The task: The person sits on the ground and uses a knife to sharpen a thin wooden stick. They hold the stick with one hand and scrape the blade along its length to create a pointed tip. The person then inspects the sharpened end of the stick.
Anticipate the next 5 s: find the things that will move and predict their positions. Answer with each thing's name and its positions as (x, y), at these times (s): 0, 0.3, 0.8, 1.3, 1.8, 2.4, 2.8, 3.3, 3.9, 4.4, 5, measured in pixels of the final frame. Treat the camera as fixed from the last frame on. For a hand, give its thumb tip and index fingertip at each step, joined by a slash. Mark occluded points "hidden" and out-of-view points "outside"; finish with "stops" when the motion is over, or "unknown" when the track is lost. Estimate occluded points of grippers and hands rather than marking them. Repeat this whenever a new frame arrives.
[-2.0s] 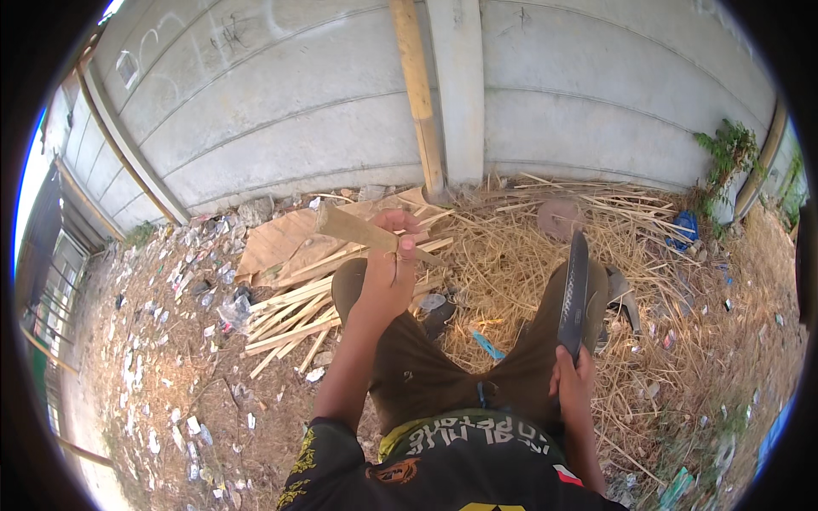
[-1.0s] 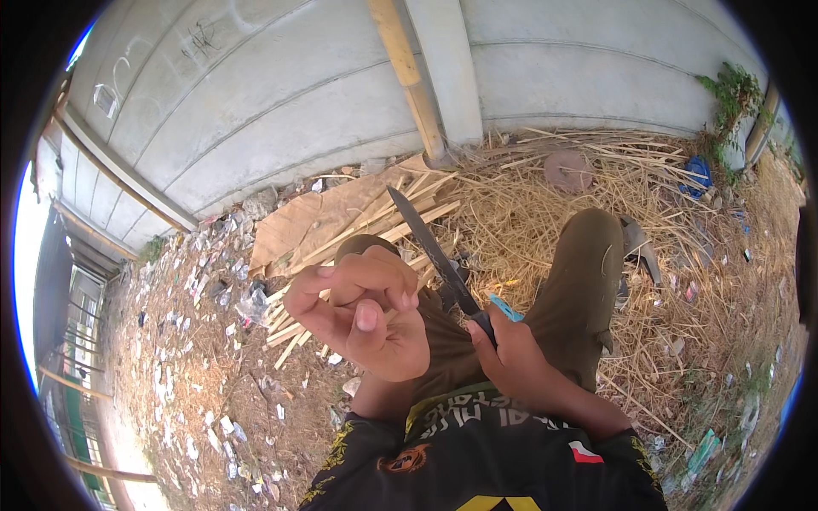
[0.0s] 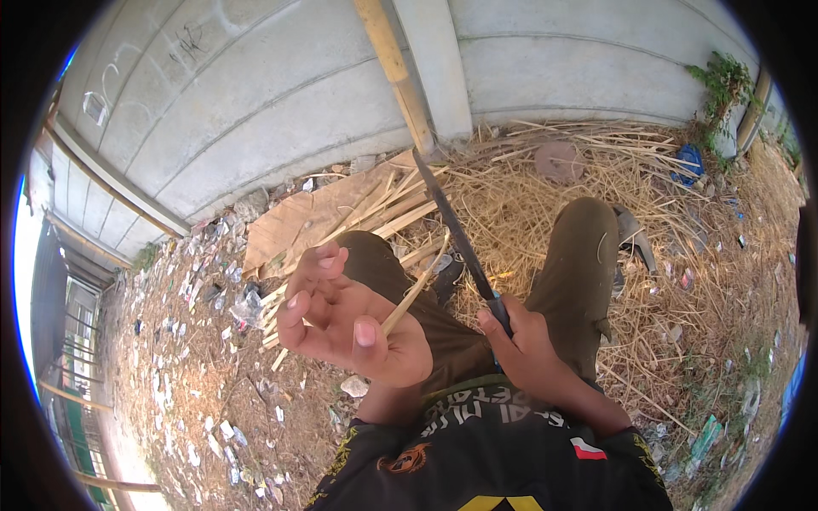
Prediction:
black-bladed knife: (469, 255) (443, 281) (452, 276) (514, 233) (443, 266) (492, 233) (469, 261) (472, 245) (535, 230) (588, 217) (456, 273)
thin flat wooden stick: (412, 298) (416, 294) (420, 284) (406, 277) (414, 286) (420, 289) (405, 290) (415, 284) (416, 278) (417, 279) (407, 288)
left hand: (367, 325)/(293, 288) (377, 325)/(307, 283) (407, 338)/(379, 298) (423, 290)/(406, 272) (413, 302)/(395, 294) (426, 294)/(409, 291) (419, 285)/(399, 283) (427, 290)/(402, 285) (433, 285)/(407, 282) (427, 282)/(404, 281) (435, 277)/(411, 279)
right hand: (487, 316)/(498, 319) (478, 328)/(491, 340) (478, 329)/(483, 333) (515, 302)/(510, 312) (474, 318)/(476, 332) (506, 299)/(505, 308) (493, 312)/(495, 325) (499, 304)/(502, 318) (504, 311)/(502, 317) (528, 292)/(521, 297) (490, 312)/(501, 319)

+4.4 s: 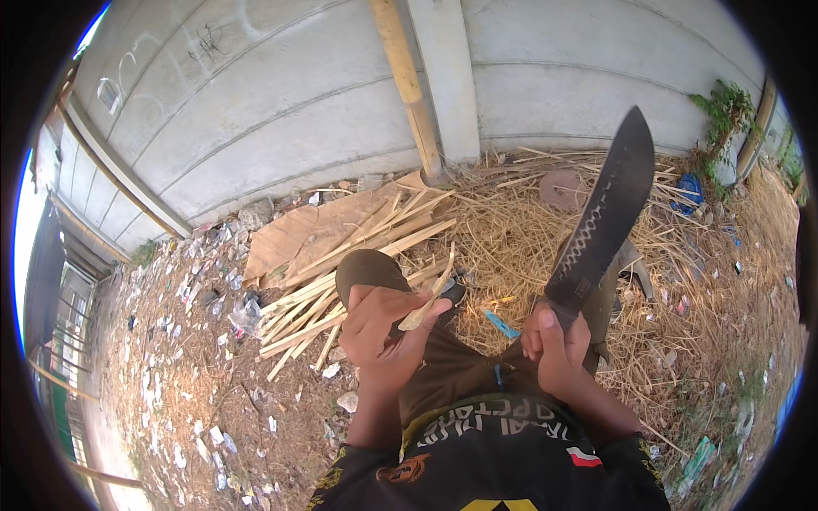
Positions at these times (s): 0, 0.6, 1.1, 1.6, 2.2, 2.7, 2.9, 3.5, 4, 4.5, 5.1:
black-bladed knife: (592, 247) (464, 296) (475, 311) (469, 292) (472, 288) (472, 296) (506, 240) (489, 214) (475, 219) (436, 234) (415, 240)
thin flat wooden stick: (431, 300) (421, 308) (419, 300) (419, 297) (432, 296) (421, 288) (414, 283) (356, 222) (359, 196) (388, 169) (404, 195)
left hand: (440, 304)/(419, 301) (448, 299)/(426, 300) (437, 292)/(415, 294) (435, 290)/(418, 284) (435, 294)/(427, 287) (426, 287)/(415, 280) (422, 287)/(409, 279) (337, 219)/(345, 214) (297, 209)/(347, 197) (364, 180)/(377, 160) (340, 184)/(358, 177)
right hand: (533, 315)/(526, 321) (495, 334)/(505, 341) (481, 337)/(495, 341) (489, 338)/(496, 349) (490, 338)/(493, 350) (480, 335)/(490, 340) (504, 305)/(508, 316) (478, 280)/(484, 293) (471, 250)/(477, 270) (469, 277)/(471, 311) (457, 288)/(461, 309)

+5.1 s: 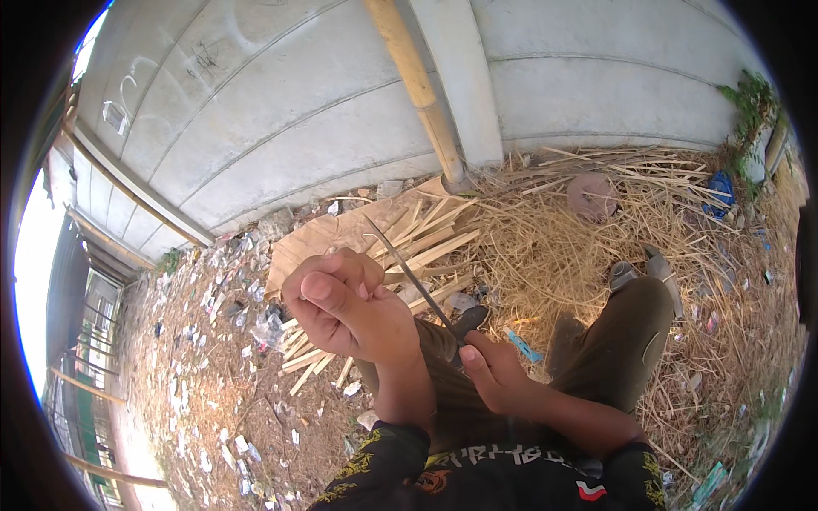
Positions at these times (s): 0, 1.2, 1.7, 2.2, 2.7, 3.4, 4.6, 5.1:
black-bladed knife: (422, 291) (519, 230) (549, 211) (530, 224) (534, 221) (526, 226) (553, 216) (554, 217)
thin flat wooden stick: (387, 289) (494, 305) (520, 246) (501, 266) (497, 263) (495, 271) (543, 245) (548, 242)
left hand: (305, 290)/(333, 265) (526, 332)/(517, 265) (516, 275)/(506, 246) (486, 275)/(486, 262) (480, 271)/(475, 260) (485, 281)/(490, 265) (504, 246)/(505, 244) (482, 249)/(479, 209)
right hand: (467, 348)/(473, 364) (492, 288)/(490, 274) (513, 262)/(512, 257) (501, 275)/(501, 266) (501, 275)/(502, 266) (496, 281)/(497, 271) (518, 261)/(519, 266) (521, 258)/(524, 266)

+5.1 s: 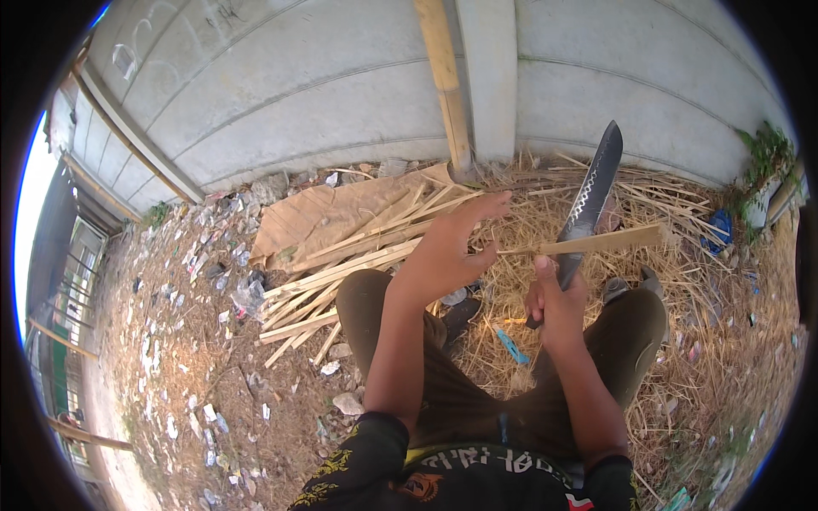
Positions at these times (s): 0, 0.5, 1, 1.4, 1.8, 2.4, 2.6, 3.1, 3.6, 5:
black-bladed knife: (579, 222) (560, 225) (562, 226) (522, 215) (488, 247) (476, 259) (520, 272) (453, 277) (486, 264) (441, 264)
thin flat wooden stick: (569, 247) (551, 268) (551, 264) (512, 306) (405, 271) (428, 277) (430, 297) (398, 287) (408, 288) (407, 278)
left hand: (507, 243)/(510, 201) (533, 281)/(534, 258) (534, 282)/(528, 258) (546, 326)/(552, 255) (391, 292)/(422, 252) (338, 271)/(405, 251) (361, 304)/(350, 248) (334, 276)/(268, 241) (345, 285)/(259, 253) (342, 276)/(269, 278)
right hand: (541, 258)/(540, 266) (525, 273)/(520, 288) (525, 273)/(521, 287) (497, 290)/(496, 282) (489, 296)/(487, 319) (492, 319)/(482, 343) (490, 342)/(479, 358) (481, 331)/(472, 361) (499, 316)/(487, 347) (471, 326)/(469, 351)

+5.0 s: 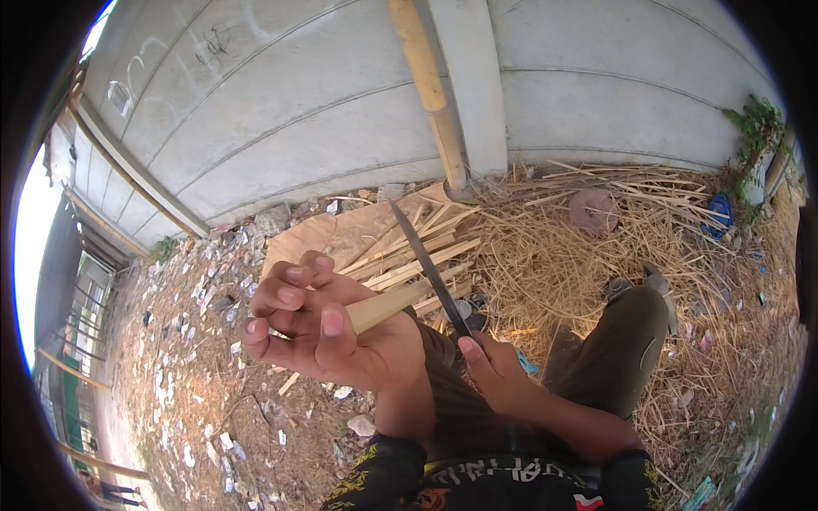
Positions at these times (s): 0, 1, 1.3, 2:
black-bladed knife: (437, 284) (478, 286) (493, 265) (444, 283)
thin flat wooden stick: (390, 301) (399, 297) (391, 296) (389, 283)
left hand: (332, 303)/(266, 308) (345, 294)/(292, 279) (331, 294)/(303, 272) (332, 293)/(352, 274)
right hand: (470, 341)/(471, 365) (473, 350)/(472, 358) (497, 340)/(486, 361) (484, 338)/(480, 369)

